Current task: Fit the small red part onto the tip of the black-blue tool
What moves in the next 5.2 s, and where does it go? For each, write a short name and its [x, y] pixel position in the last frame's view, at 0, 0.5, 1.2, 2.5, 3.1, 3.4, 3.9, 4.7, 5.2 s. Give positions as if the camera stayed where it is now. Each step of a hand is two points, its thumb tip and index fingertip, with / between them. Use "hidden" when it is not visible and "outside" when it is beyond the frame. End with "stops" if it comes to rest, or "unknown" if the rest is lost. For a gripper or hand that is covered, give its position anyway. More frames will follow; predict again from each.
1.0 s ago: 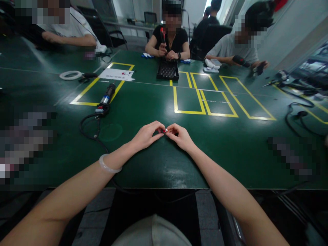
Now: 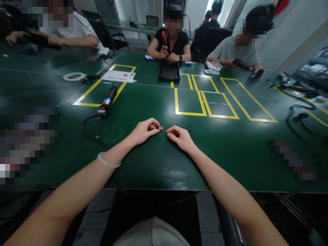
small red part: [161, 128] [165, 132] [165, 134] [166, 131] stops
left hand: [161, 130]/[160, 127] [163, 134]/[163, 130] [163, 135]/[165, 131] [166, 132]/[164, 131] [165, 133]/[167, 126] [165, 132]/[165, 129] [166, 133]/[166, 129] [166, 134]/[167, 132] [167, 136]/[167, 135]

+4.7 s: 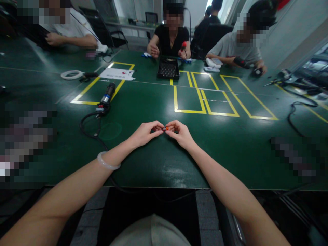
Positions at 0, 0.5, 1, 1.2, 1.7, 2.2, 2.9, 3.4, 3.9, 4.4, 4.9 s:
black-blue corded electric screwdriver: [106, 98] [106, 98] [106, 98] [106, 98] [106, 98] [106, 98] [106, 98] [106, 98] [124, 101] [166, 118] [167, 119]
left hand: [164, 132]/[165, 130] [164, 134]/[165, 133] [163, 129]/[165, 135] [164, 131]/[165, 134] [164, 132]/[166, 131] [164, 131]/[165, 131] [156, 125]/[158, 118] [109, 112]/[102, 105] [129, 116]/[122, 105] [164, 137]/[163, 122] [165, 138]/[164, 122]

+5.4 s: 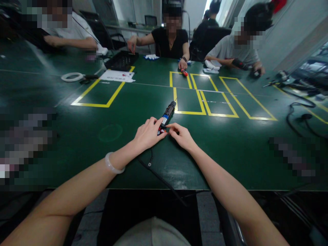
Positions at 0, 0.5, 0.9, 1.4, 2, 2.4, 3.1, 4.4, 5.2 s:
small red part: [163, 131] [126, 117] [95, 108] [92, 107] [158, 128] [164, 132] stops
black-blue corded electric screwdriver: [166, 118] [130, 104] [97, 98] stops
left hand: [167, 133]/[164, 120] [130, 117]/[124, 107] [99, 111]/[91, 104] [97, 111]/[89, 108] [159, 127]/[164, 118] [163, 132]/[168, 124] [163, 134]/[164, 131] [165, 133]/[165, 132] [158, 126]/[159, 116]
right hand: [170, 131]/[166, 128] [171, 131]/[168, 131] [171, 132]/[168, 132] [170, 132]/[167, 133] [167, 137]/[163, 130] [166, 136]/[165, 133] [165, 135]/[166, 133] [167, 129]/[166, 137] [166, 135]/[167, 131]

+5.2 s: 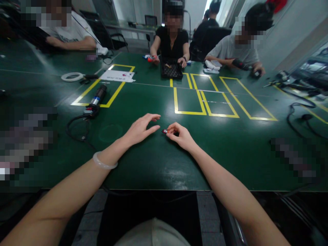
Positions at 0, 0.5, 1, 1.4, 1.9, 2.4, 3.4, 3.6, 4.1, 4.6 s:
small red part: [165, 131] [165, 132] [164, 133] [165, 132] [165, 134] [164, 135] [126, 117] [111, 113] [98, 110] [95, 106]
black-blue corded electric screwdriver: [96, 100] [97, 100] [114, 102] [151, 115] [165, 121] [165, 121] [129, 106] [114, 101] [100, 98] [99, 98]
left hand: [158, 126]/[159, 116] [104, 112]/[90, 104] [122, 116]/[111, 108] [153, 130]/[148, 117] [163, 139]/[162, 126] [164, 138]/[162, 126] [130, 119]/[124, 108] [116, 114]/[107, 105] [102, 113]/[94, 103] [116, 114]/[110, 110]

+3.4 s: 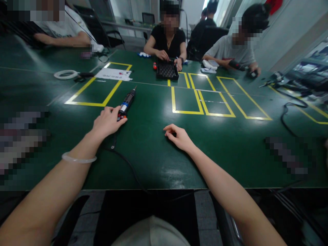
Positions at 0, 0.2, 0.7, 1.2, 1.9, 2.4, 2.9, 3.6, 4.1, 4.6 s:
small red part: [123, 117] [107, 112] [94, 110] [90, 105] [157, 129] [162, 134] stops
black-blue corded electric screwdriver: [126, 105] [110, 100] [96, 97] [95, 97] [96, 99] stops
left hand: [127, 118]/[121, 107] [112, 114]/[103, 104] [98, 112]/[89, 102] [112, 113]/[106, 110] [157, 127]/[162, 119] [158, 131]/[164, 124] [161, 135]/[162, 132] [161, 133]/[162, 132] [161, 134]/[162, 133] [124, 110]/[119, 102]

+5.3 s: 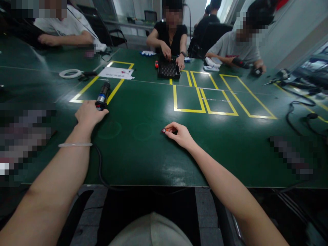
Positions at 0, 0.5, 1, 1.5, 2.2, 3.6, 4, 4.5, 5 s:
small red part: [164, 131] [165, 128] [163, 131] [161, 131] [149, 124] [98, 108] [95, 103] [155, 124] [163, 129]
black-blue corded electric screwdriver: [102, 97] [141, 106] [162, 118] [163, 118] [154, 111] [96, 96] [96, 96] [95, 98] [95, 98]
left hand: [111, 109]/[98, 103] [144, 122]/[136, 112] [163, 136]/[160, 121] [165, 135]/[161, 122] [152, 125]/[149, 112] [104, 110]/[96, 105] [99, 104]/[93, 102] [155, 123]/[159, 117] [161, 131]/[166, 125]

